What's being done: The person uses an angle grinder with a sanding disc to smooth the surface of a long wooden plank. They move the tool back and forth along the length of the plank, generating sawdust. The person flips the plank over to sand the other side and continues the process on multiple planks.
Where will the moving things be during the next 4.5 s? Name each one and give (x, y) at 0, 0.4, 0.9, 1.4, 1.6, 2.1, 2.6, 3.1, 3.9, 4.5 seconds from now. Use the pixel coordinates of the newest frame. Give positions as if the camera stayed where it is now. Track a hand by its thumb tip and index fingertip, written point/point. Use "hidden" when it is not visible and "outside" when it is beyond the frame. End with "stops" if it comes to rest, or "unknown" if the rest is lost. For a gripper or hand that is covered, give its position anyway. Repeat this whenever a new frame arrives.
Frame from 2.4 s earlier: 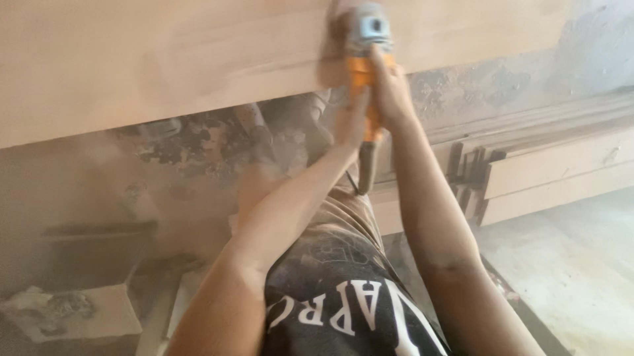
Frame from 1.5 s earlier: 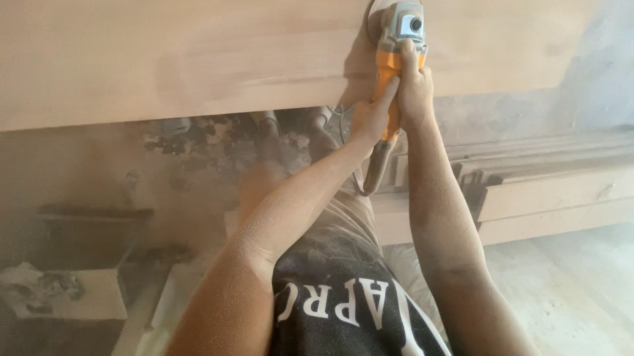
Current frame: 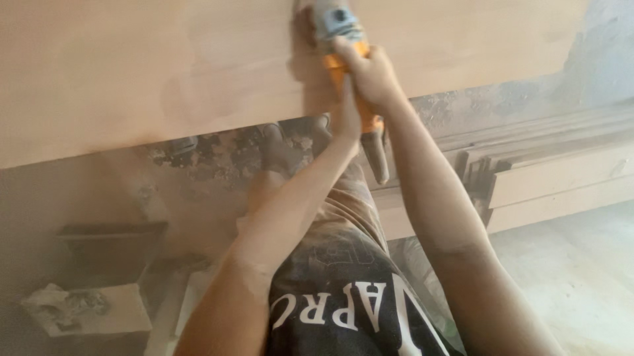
orange angle grinder with sanding disc: (347, 57) (405, 41) (290, 41) (388, 65) (403, 58) (296, 98) (401, 68) (403, 89) (407, 87) (484, 79)
left hand: (348, 75)/(356, 84) (406, 59)/(399, 93) (290, 60)/(309, 62) (387, 81)/(378, 86) (400, 78)/(391, 97) (302, 121)/(313, 121) (397, 86)/(397, 107) (398, 99)/(402, 124) (403, 102)/(403, 104) (473, 108)/(464, 115)
right hand: (340, 40)/(355, 54) (421, 18)/(400, 34) (268, 28)/(281, 55) (392, 44)/(386, 50) (414, 41)/(393, 52) (286, 96)/(302, 107) (411, 48)/(393, 61) (406, 71)/(396, 86) (411, 73)/(402, 91) (473, 96)/(472, 85)

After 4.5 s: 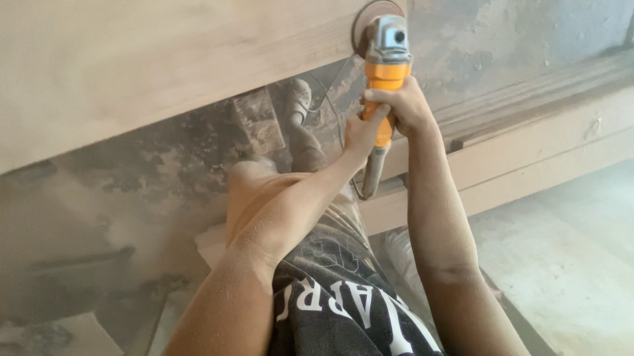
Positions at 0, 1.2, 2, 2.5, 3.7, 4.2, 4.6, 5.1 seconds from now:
orange angle grinder with sanding disc: (386, 75) (328, 89) (357, 78) (328, 85) (360, 67) (363, 52) (311, 65) (277, 73)
left hand: (385, 105)/(383, 111) (334, 114)/(351, 119) (360, 104)/(370, 120) (331, 110)/(348, 124) (357, 93)/(372, 107) (361, 75)/(376, 94) (315, 86)/(336, 102) (281, 99)/(304, 103)
right hand: (369, 96)/(370, 84) (316, 114)/(317, 99) (338, 99)/(339, 85) (312, 107)/(311, 97) (345, 86)/(344, 76) (347, 68)/(347, 57) (296, 84)/(298, 73) (258, 99)/(262, 86)

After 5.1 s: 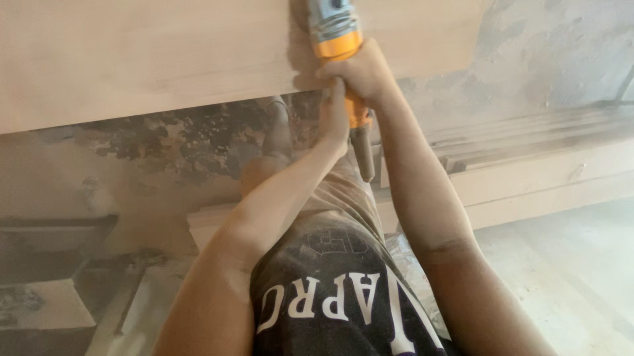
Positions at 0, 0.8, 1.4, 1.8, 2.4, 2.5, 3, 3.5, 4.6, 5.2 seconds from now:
orange angle grinder with sanding disc: (340, 49) (387, 72) (444, 49) (412, 46) (333, 44) (316, 44) (335, 32) (448, 5) (301, 33) (481, 14)
left hand: (335, 79)/(352, 87) (382, 98)/(388, 101) (440, 70)/(442, 95) (405, 70)/(415, 97) (326, 72)/(345, 77) (310, 74)/(324, 72) (335, 66)/(340, 62) (439, 35)/(440, 54) (307, 63)/(318, 56) (471, 40)/(459, 61)
right hand: (323, 72)/(327, 59) (382, 93)/(385, 78) (428, 62)/(428, 45) (395, 64)/(399, 50) (319, 66)/(323, 55) (304, 70)/(308, 55) (334, 61)/(341, 48) (434, 26)/(436, 7) (294, 63)/(308, 45) (469, 28)/(469, 10)

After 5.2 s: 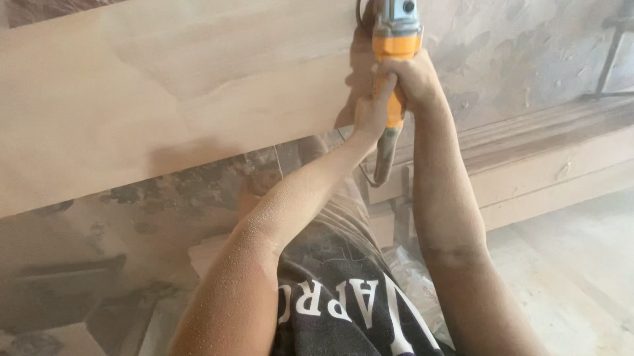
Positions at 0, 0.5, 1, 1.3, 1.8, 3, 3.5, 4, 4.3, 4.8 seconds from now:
orange angle grinder with sanding disc: (396, 51) (319, 75) (396, 87) (402, 76) (395, 33) (375, 90) (410, 89) (385, 65) (391, 100) (339, 86)
left hand: (394, 74)/(395, 91) (317, 107)/(332, 101) (388, 112)/(388, 116) (395, 101)/(398, 111) (388, 54)/(379, 59) (367, 116)/(377, 129) (401, 115)/(405, 130) (375, 48)/(381, 64) (388, 122)/(394, 135) (337, 109)/(352, 125)
right hand: (382, 68)/(380, 52) (320, 103)/(323, 88) (390, 106)/(391, 92) (396, 91)/(396, 81) (387, 43)/(386, 34) (360, 114)/(363, 96) (397, 106)/(399, 95) (367, 39)/(370, 36) (378, 115)/(378, 102) (322, 104)/(323, 91)

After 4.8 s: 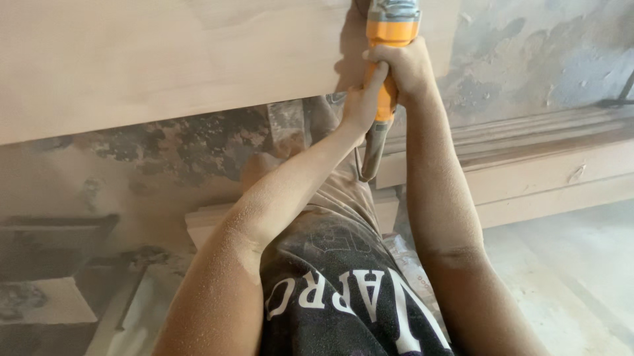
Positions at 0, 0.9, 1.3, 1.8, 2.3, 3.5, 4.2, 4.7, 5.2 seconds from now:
orange angle grinder with sanding disc: (390, 40) (320, 60) (414, 60) (437, 72) (391, 71) (426, 89) (334, 94) (228, 90) (354, 98)
left hand: (382, 65)/(392, 87) (316, 91)/(329, 87) (406, 89)/(414, 103) (425, 98)/(427, 115) (382, 97)/(393, 112) (412, 113)/(419, 127) (333, 117)/(350, 132) (236, 121)/(270, 119) (353, 121)/(365, 135)
right hand: (371, 55)/(373, 42) (314, 84)/(322, 73) (401, 82)/(404, 70) (421, 86)/(423, 76) (375, 87)/(377, 76) (412, 108)/(416, 95) (317, 117)/(317, 103) (219, 124)/(231, 107) (337, 120)/(337, 108)

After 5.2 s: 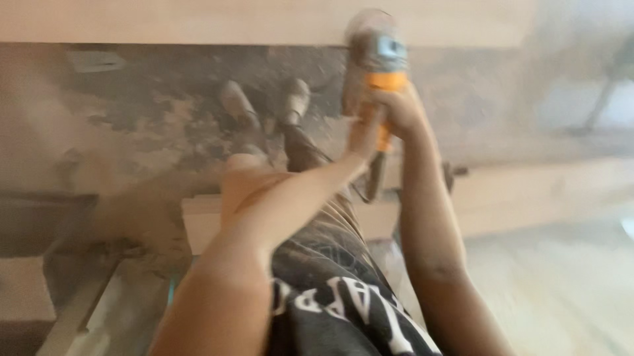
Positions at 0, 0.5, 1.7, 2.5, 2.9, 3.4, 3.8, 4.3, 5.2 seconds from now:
orange angle grinder with sanding disc: (385, 83) (347, 48) (429, 87) (463, 136) (440, 130) (411, 140) (435, 169) (485, 208) (527, 171)
long wide wooden plank: (263, 22) (263, 22) (263, 22) (263, 22) outside outside outside (394, 54) (356, 40)
left hand: (380, 107)/(386, 124) (344, 76)/(354, 101) (404, 118)/(401, 122) (284, 65)/(275, 66) outside outside outside (364, 65)/(348, 13) (424, 185)/(420, 152)
right hand: (372, 98)/(371, 89) (330, 68)/(331, 51) (412, 96)/(419, 86) (444, 136)/(450, 122) (420, 135)/(429, 118) (392, 142)/(402, 125) (413, 168)/(430, 151) (462, 212)/(481, 187) (501, 186)/(509, 150)

